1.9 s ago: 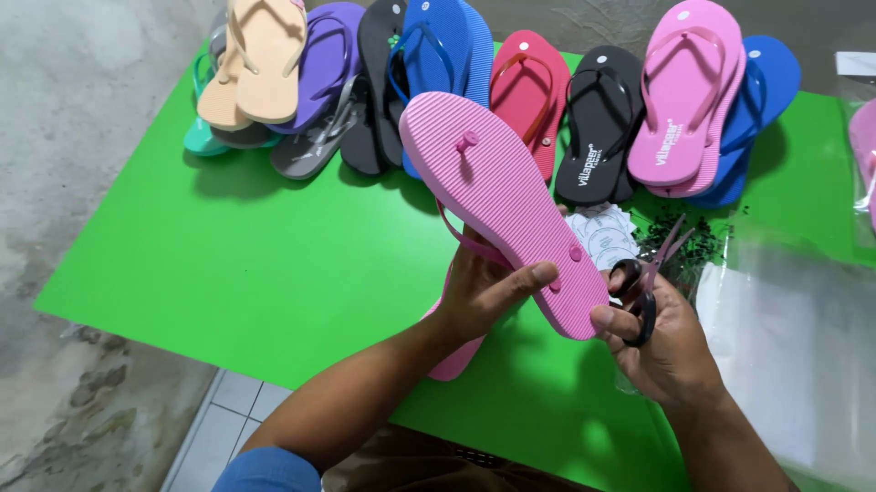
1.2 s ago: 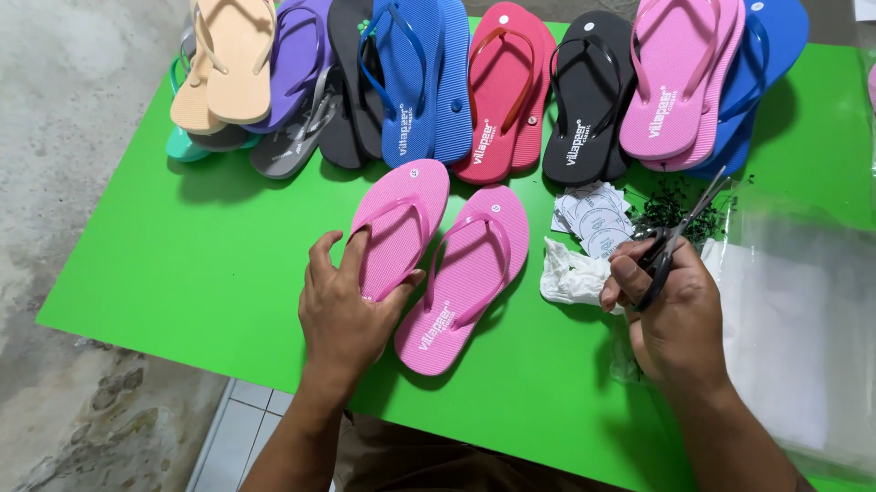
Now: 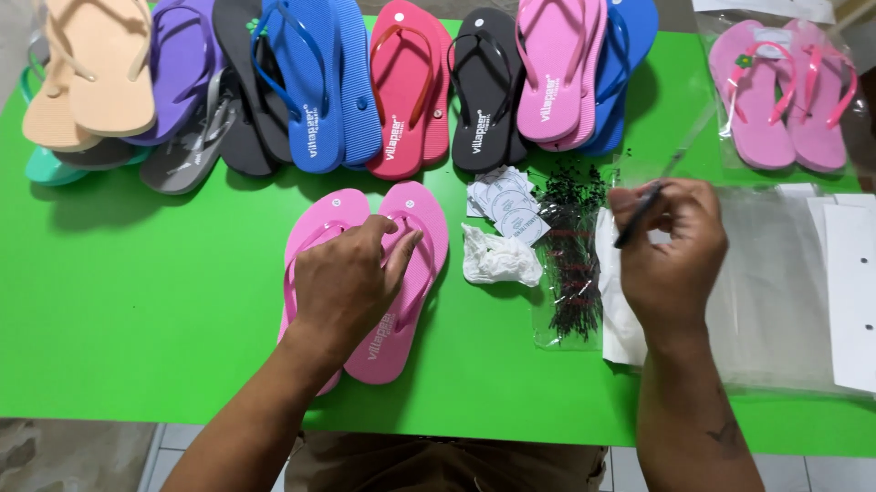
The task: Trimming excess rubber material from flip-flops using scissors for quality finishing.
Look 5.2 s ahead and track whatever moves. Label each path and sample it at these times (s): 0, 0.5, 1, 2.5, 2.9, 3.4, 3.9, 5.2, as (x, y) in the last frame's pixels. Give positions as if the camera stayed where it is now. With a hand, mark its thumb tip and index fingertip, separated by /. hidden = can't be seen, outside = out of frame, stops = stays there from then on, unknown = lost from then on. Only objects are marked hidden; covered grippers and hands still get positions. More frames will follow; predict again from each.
pink flip-flop: (404, 280) (404, 280) (404, 280) (446, 198) (464, 195) (472, 190) (455, 198) (454, 206)
black-handled scissors: (660, 184) (558, 206) (570, 215) stops
crumpled white tissue: (500, 258) (500, 258) (500, 258) (484, 209) (539, 127) (525, 151) (510, 174) (496, 163)
left hand: (416, 239)/(388, 232) (420, 236)/(410, 242) (402, 225)/(405, 217) (441, 160)/(458, 150) (463, 149)/(454, 135) (508, 194)/(494, 110) (463, 141)/(495, 107) (471, 127)/(487, 90)
right hand: (620, 194)/(630, 206) (553, 230)/(574, 221) (478, 265)/(498, 209) (450, 143)/(483, 204) (531, 79)/(526, 118) (552, 97)/(528, 184) (504, 109)/(486, 190) (508, 95)/(487, 165)

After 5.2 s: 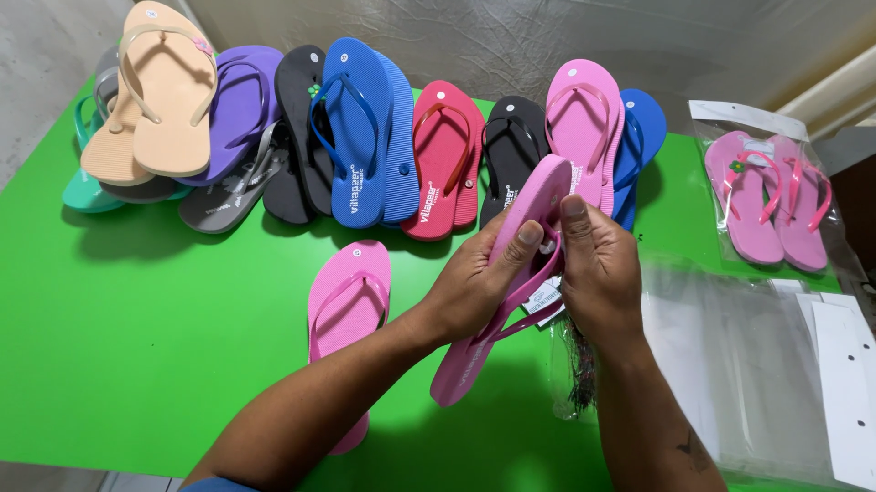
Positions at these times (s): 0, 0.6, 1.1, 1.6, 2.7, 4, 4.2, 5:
pink flip-flop: (506, 283) (511, 284) (468, 238) (440, 221) (502, 282) (434, 222) (444, 229) (501, 259)
crumpled white tissue: (547, 247) (549, 245) (549, 243) (492, 269) (575, 216) (539, 247) (512, 271) (550, 271)
left hand: (540, 220)/(546, 184) (550, 234)/(555, 187) (463, 170)/(485, 186) (422, 156)/(429, 132) (516, 207)/(533, 213) (389, 151)/(430, 137) (414, 161)/(449, 145) (509, 248)/(496, 170)
right hand: (573, 195)/(543, 251) (571, 205)/(558, 274) (563, 215)/(532, 227) (468, 269)/(477, 249) (580, 194)/(572, 189) (528, 230)/(532, 229) (478, 261)/(502, 250) (573, 220)/(527, 230)

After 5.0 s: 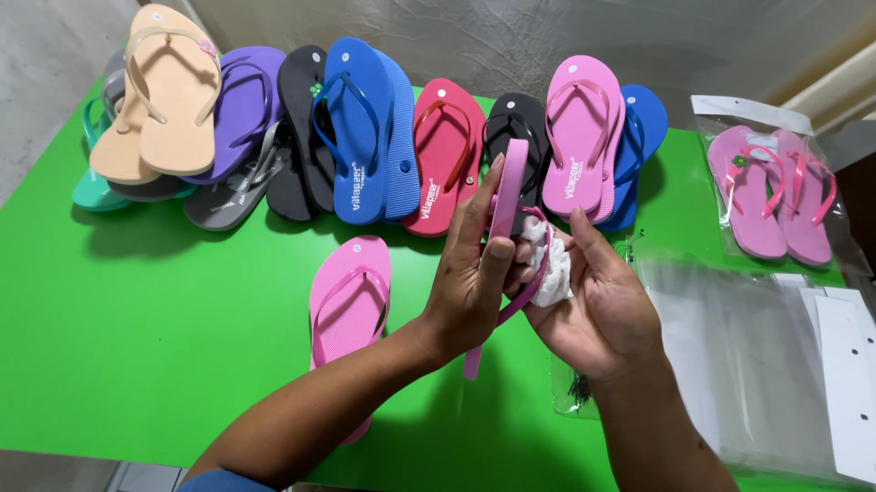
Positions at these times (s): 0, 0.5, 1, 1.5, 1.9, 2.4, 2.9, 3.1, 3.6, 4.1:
pink flip-flop: (498, 253) (468, 250) (438, 227) (454, 235) (487, 254) (515, 273) (514, 277) (518, 281) (510, 280) (493, 255)
crumpled white tissue: (547, 265) (512, 288) (512, 275) (513, 274) (554, 253) (612, 227) (601, 247) (597, 255) (585, 275) (569, 277)
left hand: (505, 242)/(493, 165) (453, 183)/(453, 153) (424, 157)/(391, 116) (455, 185)/(414, 132) (489, 203)/(477, 146) (525, 232)/(533, 174) (535, 231)/(544, 182) (539, 235)/(560, 199) (511, 212)/(560, 240) (477, 176)/(526, 207)
right hand: (571, 215)/(524, 225) (556, 232)/(505, 277) (518, 250)/(505, 243) (482, 258)/(503, 255) (530, 233)/(541, 234) (606, 194)/(609, 201) (564, 221)/(556, 237) (558, 230)/(555, 255) (573, 213)/(556, 254) (568, 219)/(547, 252)

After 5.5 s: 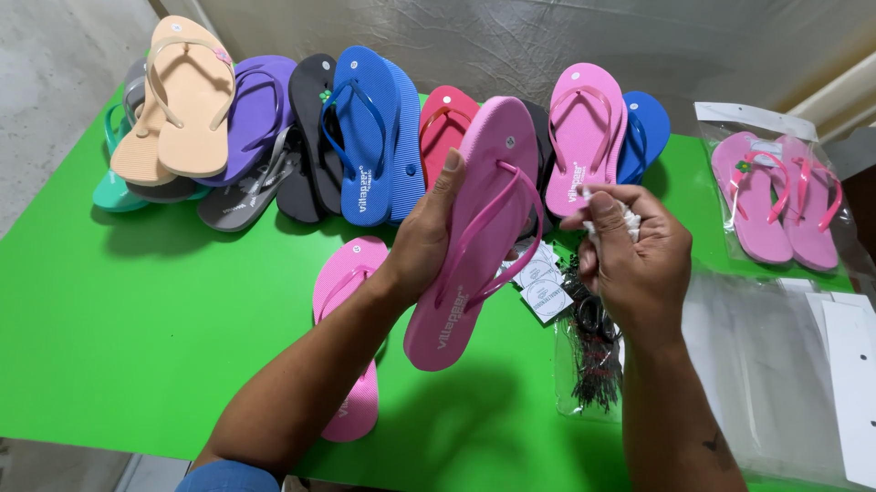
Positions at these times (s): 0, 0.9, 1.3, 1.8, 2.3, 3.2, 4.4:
pink flip-flop: (476, 235) (475, 258) (472, 257) (484, 244) (470, 228) (438, 189) (515, 273)
crumpled white tissue: (615, 221) (578, 213) (556, 218) (529, 238) (542, 230) (490, 335) (615, 206)
left hand: (458, 152)/(512, 189) (492, 160)/(515, 185) (486, 156)/(514, 190) (472, 178)/(513, 177) (468, 164)/(502, 193) (377, 152)/(469, 153) (517, 221)/(560, 242)
right hand: (601, 194)/(585, 194) (565, 209)/(575, 193) (531, 216)/(558, 198) (508, 238)/(520, 224) (524, 240)/(547, 220) (488, 351)/(473, 334) (599, 201)/(626, 198)

